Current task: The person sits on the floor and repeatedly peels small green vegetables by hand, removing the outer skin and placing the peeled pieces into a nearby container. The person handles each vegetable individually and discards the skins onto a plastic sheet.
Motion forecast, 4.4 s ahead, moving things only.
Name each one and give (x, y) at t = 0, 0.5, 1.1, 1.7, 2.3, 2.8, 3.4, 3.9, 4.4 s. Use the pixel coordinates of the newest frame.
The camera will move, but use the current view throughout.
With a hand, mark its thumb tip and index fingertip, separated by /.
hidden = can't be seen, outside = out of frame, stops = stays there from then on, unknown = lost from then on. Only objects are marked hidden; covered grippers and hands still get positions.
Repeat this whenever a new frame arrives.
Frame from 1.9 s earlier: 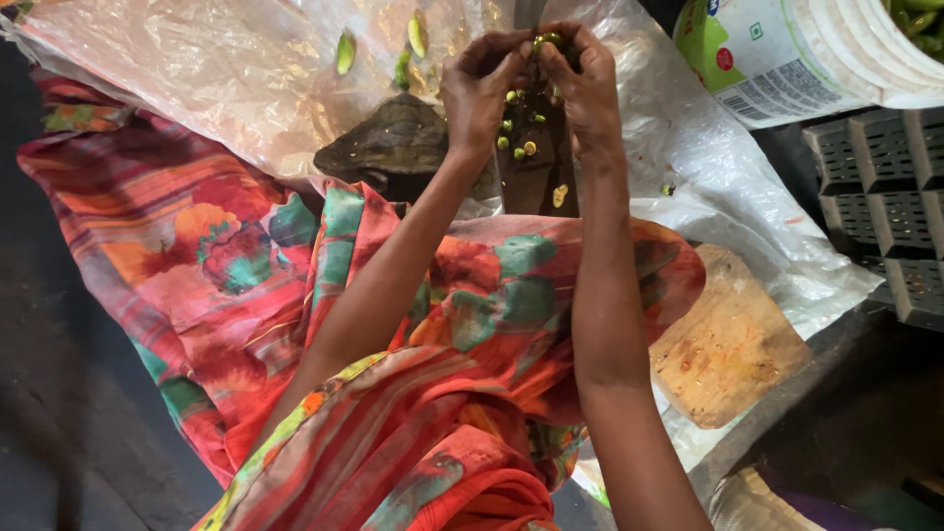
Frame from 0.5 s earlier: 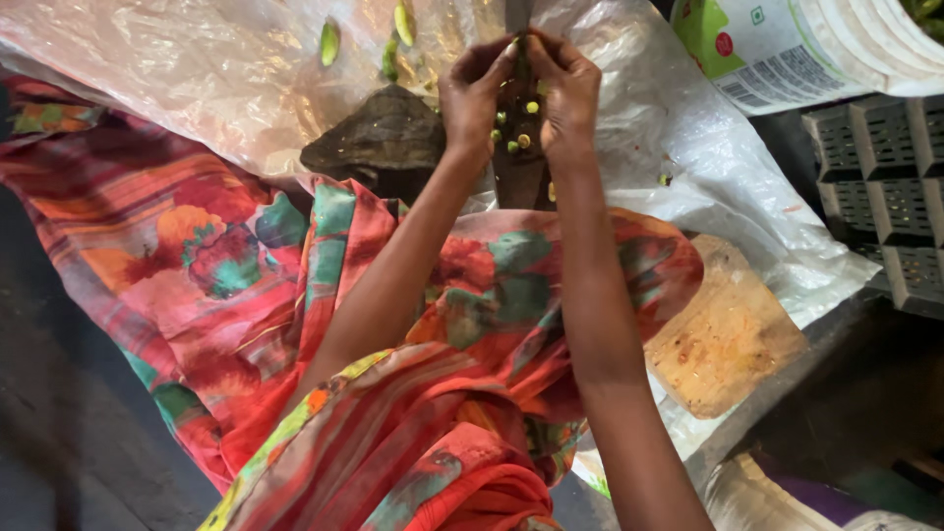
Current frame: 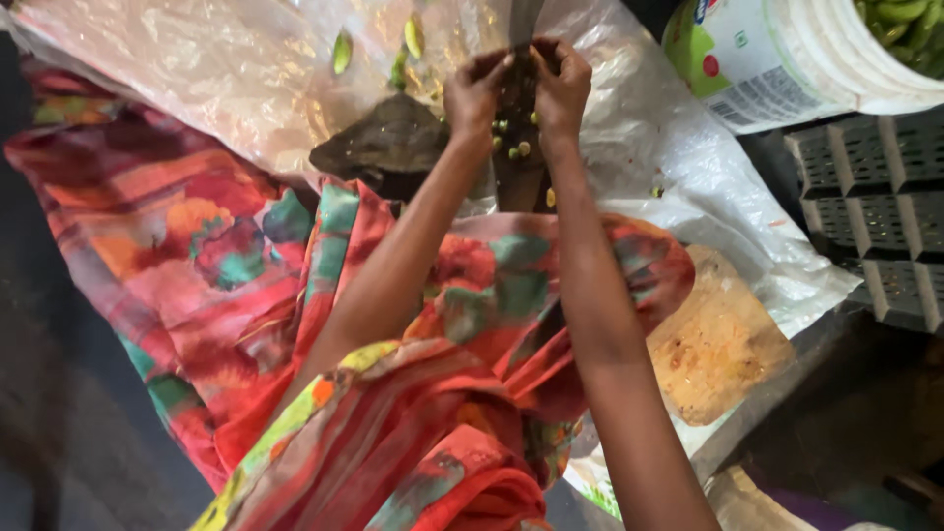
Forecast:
small green gourd: (522, 56) (550, 130) (716, 42) hidden hidden hidden hidden hidden hidden
small green gourd: (415, 37) (415, 37) (477, 63) (531, 85) (566, 49) (555, 73) (551, 44) (551, 50) (539, 55)
left hand: (506, 63)/(506, 56) (519, 95)/(523, 83) (434, 32)/(439, 10) (519, 86)/(515, 63) (533, 54)/(537, 42) (512, 83)/(515, 78) (520, 55)/(526, 44) (506, 69)/(510, 61) (528, 76)/(527, 60)
right hand: (530, 57)/(530, 52) (593, 108)/(568, 106) (760, 23)/(738, 2) (558, 88)/(558, 73) (556, 58)/(567, 25) (533, 71)/(538, 64) (553, 50)/(571, 31) (549, 49)/(561, 41) (542, 71)/(545, 38)

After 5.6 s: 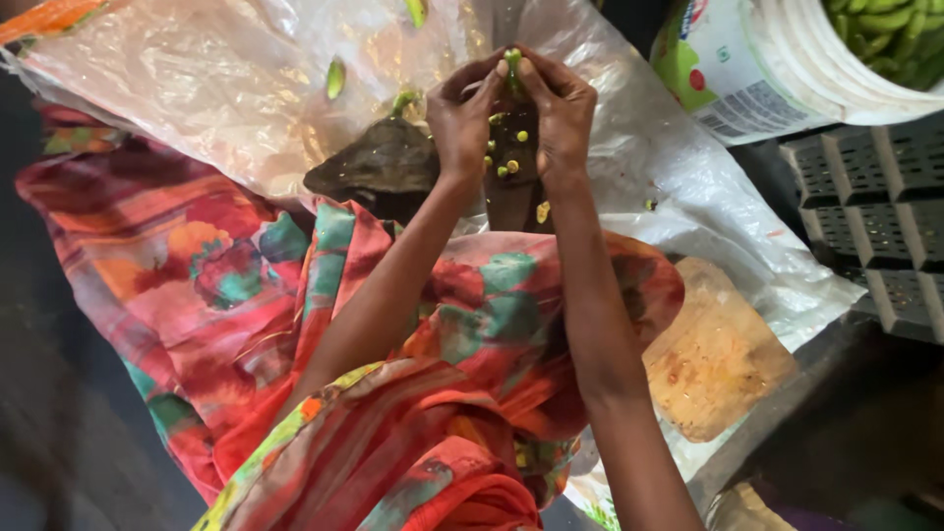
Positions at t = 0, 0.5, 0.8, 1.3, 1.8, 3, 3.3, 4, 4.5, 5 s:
small green gourd: (512, 68) (507, 92) (516, 93) (515, 107) (526, 108) (524, 63) (518, 70) (533, 112) (494, 98) (526, 75)
left hand: (500, 68)/(501, 57) (480, 86)/(491, 86) (490, 100)/(511, 97) (505, 106)/(509, 100) (507, 104)/(509, 97) (516, 70)/(515, 62) (505, 71)/(507, 63) (474, 91)/(496, 86) (454, 96)/(476, 74) (517, 76)/(520, 66)
right hand: (523, 70)/(522, 53) (542, 70)/(527, 81) (532, 79)/(531, 100) (529, 92)/(525, 112) (531, 99)/(526, 108) (532, 72)/(534, 50) (532, 66)/(529, 51) (554, 75)/(536, 86) (495, 109)/(502, 96) (533, 81)/(535, 61)

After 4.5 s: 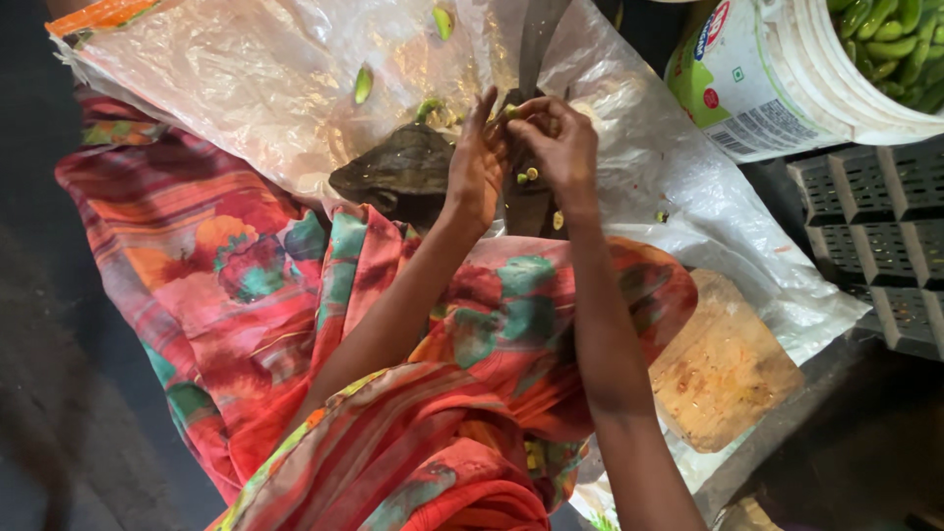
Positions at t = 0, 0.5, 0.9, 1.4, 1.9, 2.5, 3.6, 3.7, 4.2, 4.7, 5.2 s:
small green gourd: (512, 114) (544, 92) (539, 82) (529, 119) (589, 192) hidden hidden hidden hidden hidden hidden
small green gourd: (428, 109) (428, 109) (428, 109) (428, 109) (428, 109) (453, 103) (555, 92) (558, 93) (551, 103) (556, 94) (565, 96)
left hand: (474, 110)/(495, 91) (535, 93)/(538, 84) (529, 87)/(534, 83) (519, 115)/(523, 114) (420, 109)/(418, 99) (460, 108)/(455, 94) (537, 93)/(538, 77) (537, 89)/(538, 79) (526, 97)/(529, 92) (538, 106)/(537, 95) (523, 99)/(529, 92)
right hand: (513, 123)/(520, 111) (550, 98)/(553, 80) (553, 83)/(553, 71) (542, 107)/(538, 106) (633, 159)/(613, 155) (673, 95)/(662, 81) (561, 102)/(576, 92) (561, 101)/(571, 84) (552, 100)/(554, 90) (555, 111)/(563, 79) (561, 107)/(575, 73)

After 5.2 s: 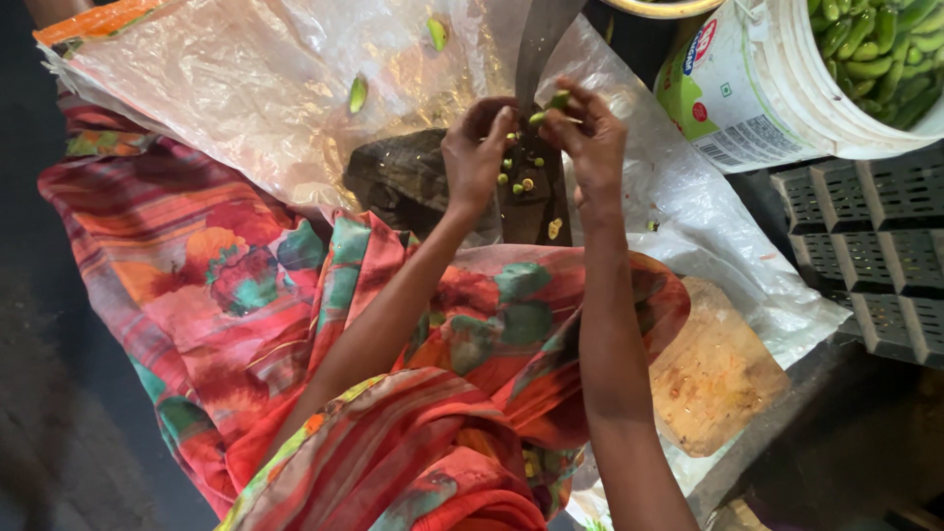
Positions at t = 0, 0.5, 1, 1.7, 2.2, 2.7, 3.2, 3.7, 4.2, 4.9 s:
small green gourd: (550, 106) (546, 106) (554, 95) (535, 114) (542, 92) (529, 95) (520, 109) (520, 131) (534, 116) (536, 100)
left hand: (510, 109)/(515, 102) (521, 119)/(523, 110) (524, 112)/(525, 100) (524, 123)/(521, 110) (532, 102)/(529, 84) (522, 106)/(521, 92) (510, 118)/(515, 112) (506, 117)/(513, 119) (500, 111)/(519, 112) (527, 96)/(529, 88)
right hand: (547, 117)/(559, 84) (549, 116)/(558, 79) (545, 110)/(560, 81) (537, 124)/(541, 96) (547, 103)/(553, 78) (543, 103)/(539, 87) (534, 111)/(525, 107) (532, 105)/(529, 103) (540, 117)/(545, 97) (546, 103)/(549, 82)

